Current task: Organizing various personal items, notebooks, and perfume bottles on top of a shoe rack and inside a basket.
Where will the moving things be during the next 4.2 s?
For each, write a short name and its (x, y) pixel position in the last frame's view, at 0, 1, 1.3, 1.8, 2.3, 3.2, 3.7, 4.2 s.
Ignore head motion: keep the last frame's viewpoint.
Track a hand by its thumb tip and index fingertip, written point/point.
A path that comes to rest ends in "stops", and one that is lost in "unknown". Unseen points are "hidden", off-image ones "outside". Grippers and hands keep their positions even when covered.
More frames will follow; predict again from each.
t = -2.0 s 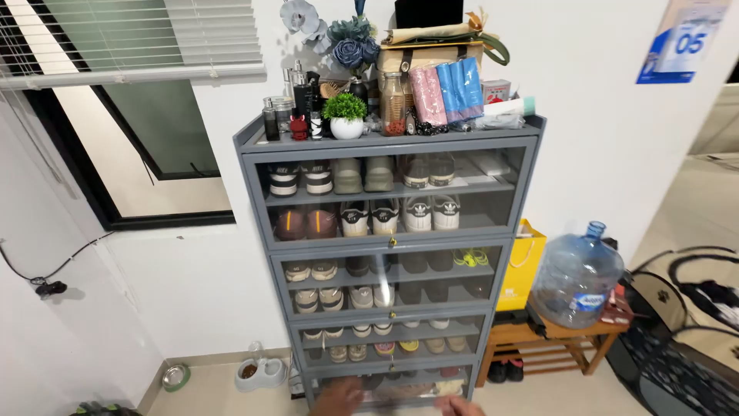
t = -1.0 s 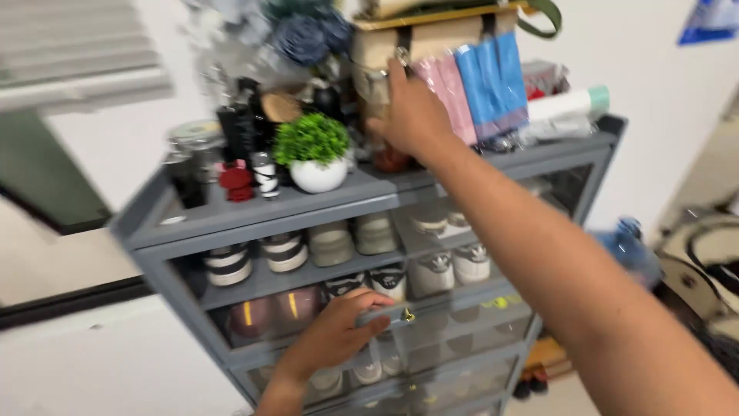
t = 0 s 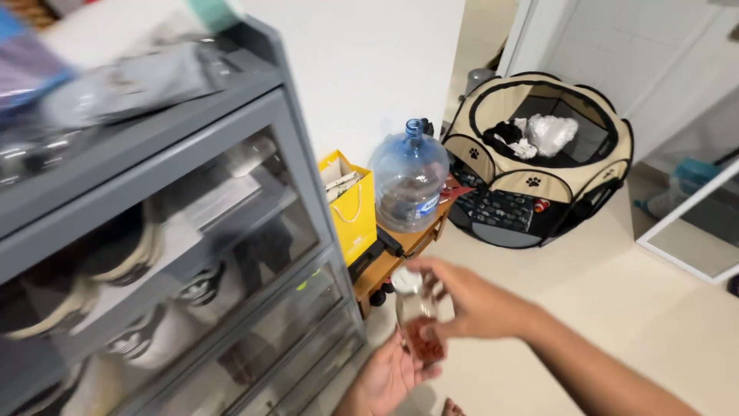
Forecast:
clear bottle with red contents: (419, 318) (386, 264) (381, 266) (380, 261) (388, 264) (396, 245) stops
left hand: (397, 330)/(429, 327) (365, 342)/(366, 349) (368, 340)/(371, 347) (364, 336)/(367, 343) (364, 339)/(367, 345) (364, 343)/(368, 348) (353, 330)/(353, 334) (282, 322)/(268, 307)
right hand: (428, 339)/(407, 269) (384, 259)/(380, 251) (380, 259)/(376, 250) (381, 255)/(374, 234) (394, 250)/(388, 241) (398, 236)/(384, 226) (400, 255)/(396, 237) (356, 214)/(359, 192)

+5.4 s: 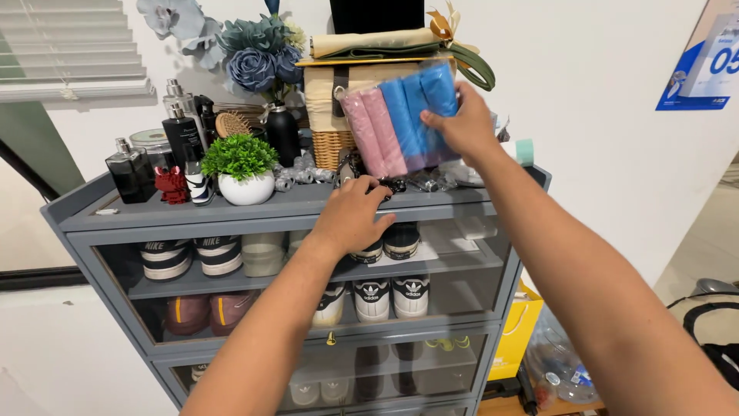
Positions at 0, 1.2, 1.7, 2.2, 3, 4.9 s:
pack of pink and blue bag rolls: (402, 121) hidden hidden hidden (383, 379) hidden
white roll with mint end: (514, 153) (481, 157) (484, 129) (514, 116) (373, 344) hidden
gray plastic packet with label: (462, 174) (462, 174) (462, 174) (462, 174) (462, 174) (405, 353)
right hand: (422, 114)/(438, 92) (518, 172)/(497, 144) (519, 145)/(501, 113) (525, 140)/(508, 125) (403, 377)/(394, 331) (406, 337)/(398, 316)

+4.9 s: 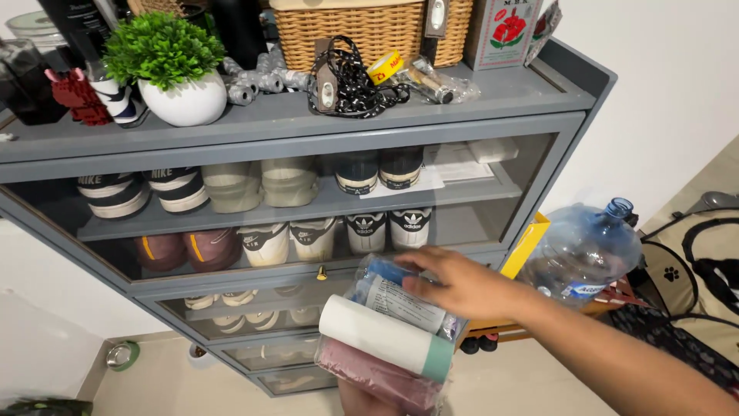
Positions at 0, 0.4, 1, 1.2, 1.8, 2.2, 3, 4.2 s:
pack of pink and blue bag rolls: hidden (428, 375) (489, 396) (539, 380) (575, 234) (518, 238) (537, 205) (582, 193)
white roll with mint end: hidden (428, 363) (512, 400) (558, 379) (578, 232) (508, 231) (492, 221) (492, 221)
gray plastic packet with label: (404, 304) (445, 335) (536, 386) (582, 366) (603, 218) (521, 214) (527, 201) hidden
right hand: (406, 288)/(397, 261) (446, 373)/(441, 320) (532, 399)/(516, 382) (579, 379)/(554, 363) (596, 232)/(594, 217) (516, 223)/(508, 225) (538, 225)/(527, 215) (574, 202)/(566, 193)

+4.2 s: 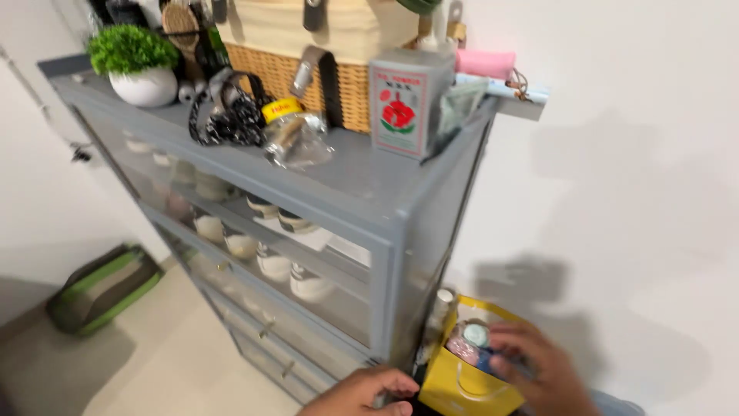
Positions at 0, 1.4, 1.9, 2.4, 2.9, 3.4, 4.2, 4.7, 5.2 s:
silver powder tin with red rose: (406, 104) (404, 107) (412, 107) (420, 93) (434, 88) (440, 85) (435, 96) stops
small silver-green sachet: (460, 110) (460, 110) (460, 110) (460, 110) (460, 110) (460, 110) (469, 108) (476, 113) (476, 113)
flat light blue item: (508, 91) (508, 91) (479, 83) (478, 81) (483, 82) (489, 83) hidden hidden hidden
left hand: (408, 413)/(412, 393) (387, 134)/(402, 35) (410, 135)/(423, 52) (414, 126)/(433, 52) (420, 123)/(433, 54) (421, 108)/(434, 48) (423, 112)/(438, 52) (412, 181)/(426, 118) (195, 232)/(216, 194)
right hand: (497, 362)/(494, 344) (537, 115)/(555, 99) (497, 85)/(509, 79) (479, 88)/(499, 88) (464, 73)/(448, 40) (482, 61)/(476, 20) (482, 100)/(474, 91) (501, 104)/(497, 56) (416, 41)/(439, 20)

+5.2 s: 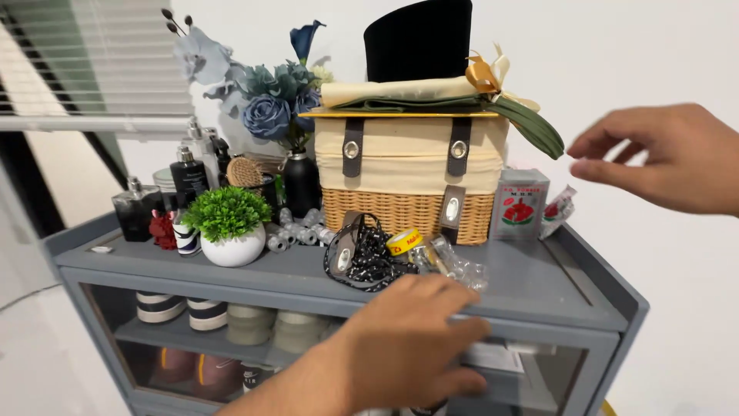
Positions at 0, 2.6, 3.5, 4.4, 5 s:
black velvet cap: (418, 42) (132, 374) outside outside outside
left hand: (475, 391)/(483, 338) outside outside outside outside
right hand: (579, 172)/(579, 156) (61, 366)/(105, 273) outside outside outside

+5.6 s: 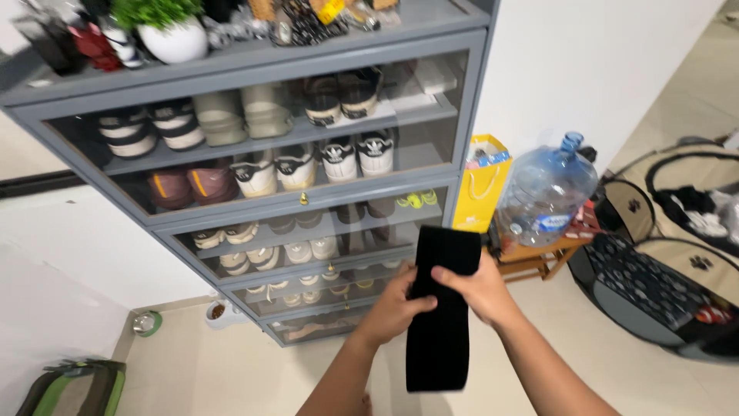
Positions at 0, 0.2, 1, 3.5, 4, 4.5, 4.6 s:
black velvet cap: (442, 307) (427, 295) (371, 186) (532, 99) (357, 170) (113, 270) (89, 287)
left hand: (434, 303)/(440, 276) (425, 285)/(422, 261) (358, 224)/(353, 191) unknown
right hand: (435, 276)/(436, 255) (415, 267)/(418, 251) (369, 167)/(373, 158) (540, 129)/(555, 107) unknown

